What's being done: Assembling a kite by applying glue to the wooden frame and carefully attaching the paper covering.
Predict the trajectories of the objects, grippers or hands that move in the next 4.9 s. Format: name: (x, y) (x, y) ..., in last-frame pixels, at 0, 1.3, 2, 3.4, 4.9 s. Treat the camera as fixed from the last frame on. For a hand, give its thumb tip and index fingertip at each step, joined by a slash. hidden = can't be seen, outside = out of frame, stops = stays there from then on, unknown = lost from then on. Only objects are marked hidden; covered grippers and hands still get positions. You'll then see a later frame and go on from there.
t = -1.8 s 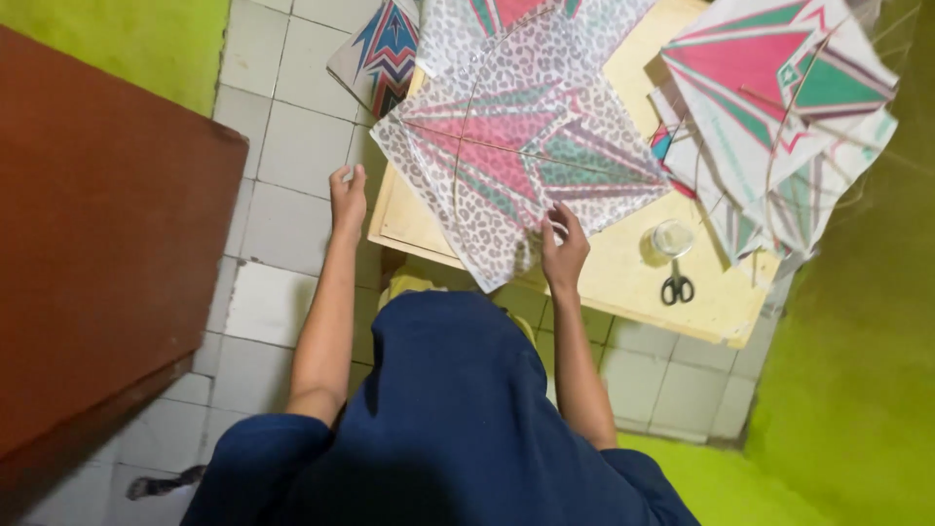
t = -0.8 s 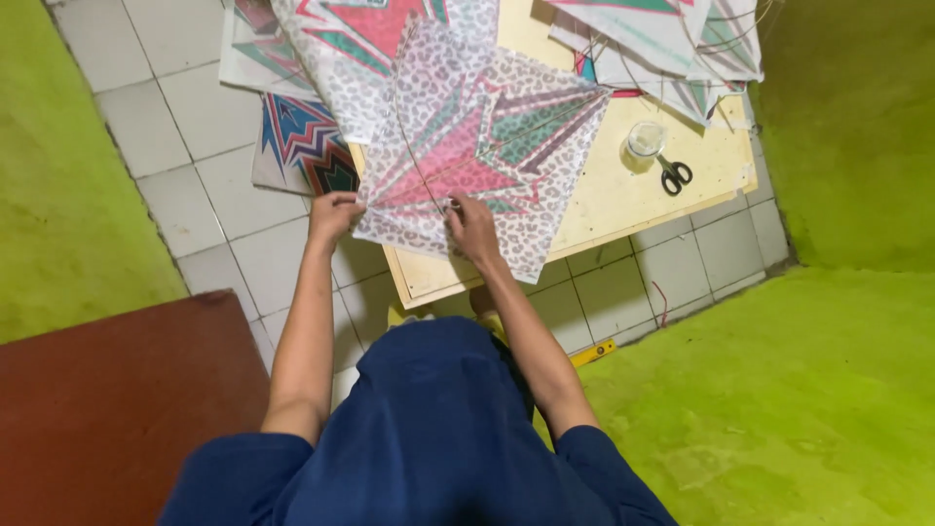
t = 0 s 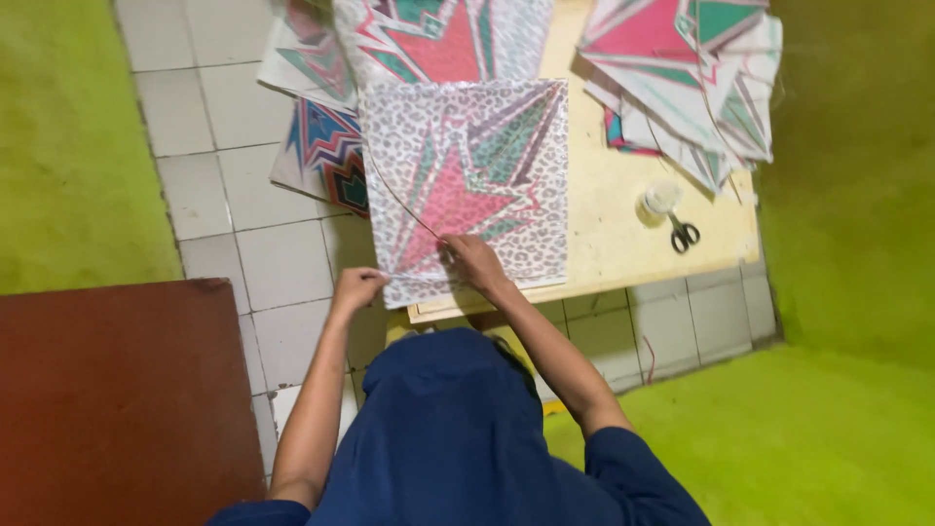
leopard-print kite with bamboo frame: (466, 190) (480, 149) (492, 174) (486, 180) (491, 186)
black-handled scissors: (681, 231) (685, 227) (679, 304) (580, 295) (558, 333)
left hand: (387, 279)/(384, 278) (496, 213)/(492, 206) (511, 227)/(507, 217) (555, 309)/(549, 310) (560, 301)/(551, 311)
right hand: (450, 262)/(435, 237) (693, 242)/(702, 219) (694, 325)/(693, 290) (568, 300)/(594, 289) (549, 317)/(548, 324)

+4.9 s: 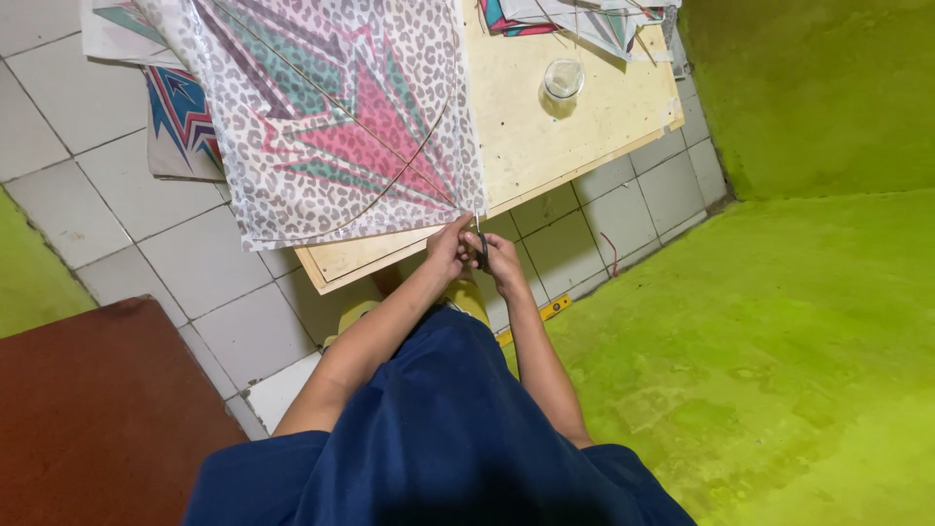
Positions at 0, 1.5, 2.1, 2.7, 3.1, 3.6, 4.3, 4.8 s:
black-handled scissors: (481, 244) (482, 236) (479, 231) (480, 224) (480, 220) (478, 213) (480, 206) (478, 201)
right hand: (462, 233)/(467, 239) (464, 228)/(466, 228) (460, 222)/(463, 226) (460, 214)/(464, 220) (460, 208)/(465, 216) (458, 200)/(462, 210) (457, 193)/(463, 206) (459, 191)/(466, 199)

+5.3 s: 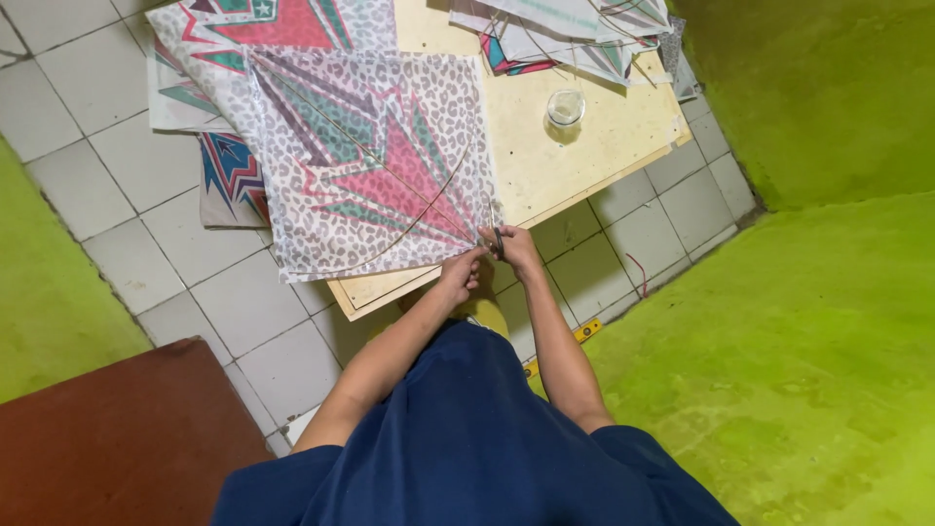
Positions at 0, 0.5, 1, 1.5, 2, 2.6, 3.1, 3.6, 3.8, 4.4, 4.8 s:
black-handled scissors: (497, 238) (496, 233) (492, 223) (489, 219) (489, 215) (490, 211) (489, 208) (490, 204) (489, 203) (488, 194) (487, 191)
right hand: (477, 229)/(487, 236) (476, 222)/(486, 231) (470, 212)/(482, 218) (464, 208)/(476, 213) (464, 203)/(477, 210) (469, 203)/(480, 210) (468, 199)/(479, 208) (469, 195)/(481, 203) (468, 195)/(480, 203) (465, 185)/(479, 196) (465, 183)/(479, 194)

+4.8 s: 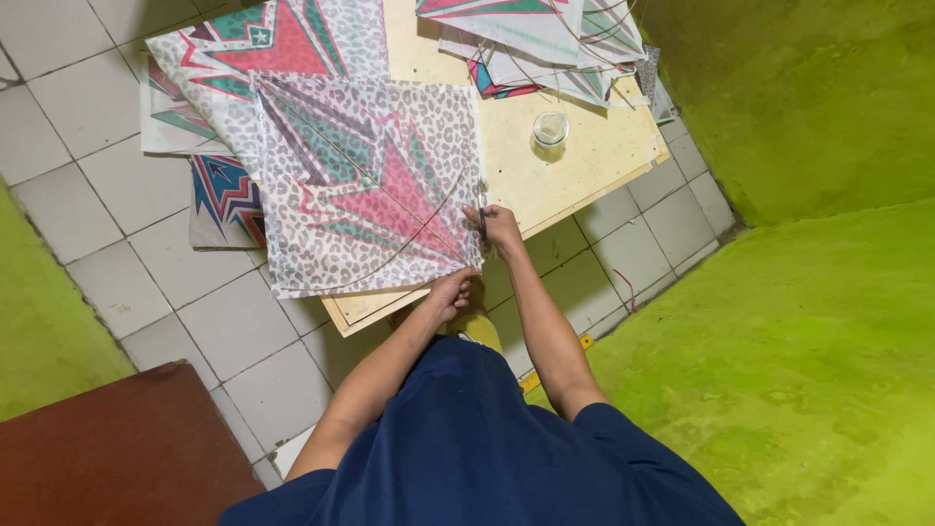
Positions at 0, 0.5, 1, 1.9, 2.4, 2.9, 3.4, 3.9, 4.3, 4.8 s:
black-handled scissors: (482, 216) (482, 211) (482, 207) (480, 202) (479, 195) (478, 191) (478, 186) (480, 181) (479, 176) (485, 175)
right hand: (461, 208)/(475, 219) (460, 204)/(476, 212) (457, 200)/(472, 209) (460, 196)/(475, 206) (458, 187)/(472, 197) (458, 180)/(472, 191) (461, 174)/(472, 187) (461, 169)/(474, 180) stops

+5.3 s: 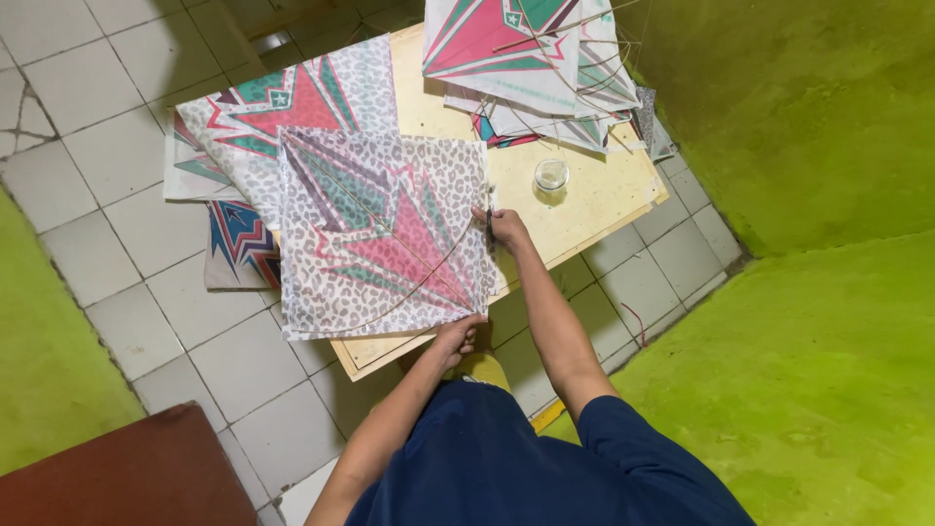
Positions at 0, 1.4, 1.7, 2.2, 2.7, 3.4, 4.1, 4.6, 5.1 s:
black-handled scissors: (489, 218) (489, 228) (494, 223) (489, 211) (488, 205) (490, 204) (490, 195) (490, 190) (491, 187)
left hand: (490, 316)/(472, 325) (453, 250)/(452, 249) stops
right hand: (468, 210)/(483, 224) (471, 219)/(482, 242) (473, 208)/(482, 233) (470, 197)/(481, 219) (464, 197)/(475, 215) (466, 191)/(475, 208) (468, 184)/(480, 200) (467, 177)/(479, 195) (466, 171)/(478, 189)

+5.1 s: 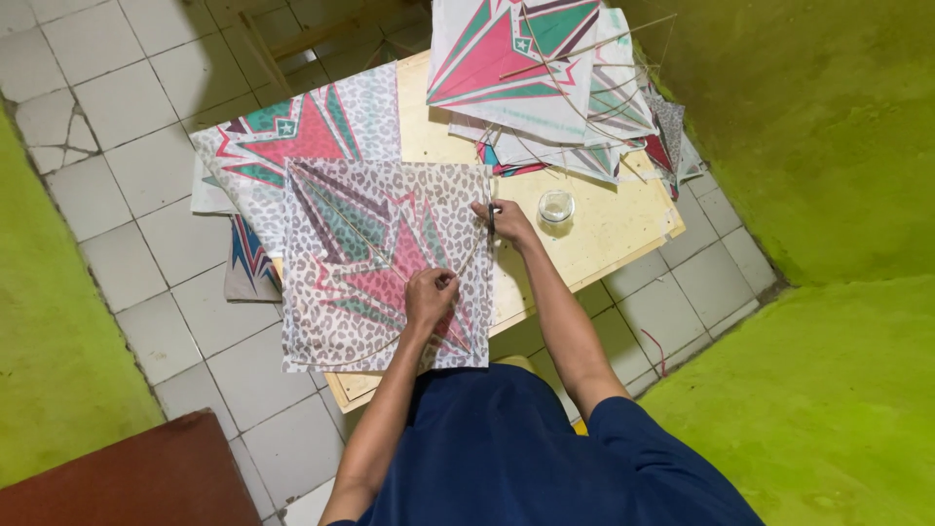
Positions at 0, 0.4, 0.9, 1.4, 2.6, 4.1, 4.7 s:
leopard-print kite with bamboo frame: (387, 264) (386, 263) (386, 262) (386, 262) (365, 258) (360, 247) (362, 249)
black-handled scissors: (492, 212) (492, 204) (495, 205) (492, 207) (591, 233) (582, 233) (582, 233)
left hand: (455, 279)/(454, 276) (456, 280)/(455, 277) (456, 280)/(455, 278) (455, 281)/(454, 278) (445, 263)/(443, 265) (456, 352)/(442, 347) (451, 351)/(438, 347)
right hand: (466, 196)/(480, 213) (467, 193)/(482, 209) (469, 192)/(482, 209) (468, 195)/(483, 213) (576, 244)/(599, 241) (456, 330)/(419, 319) (448, 329)/(409, 316)

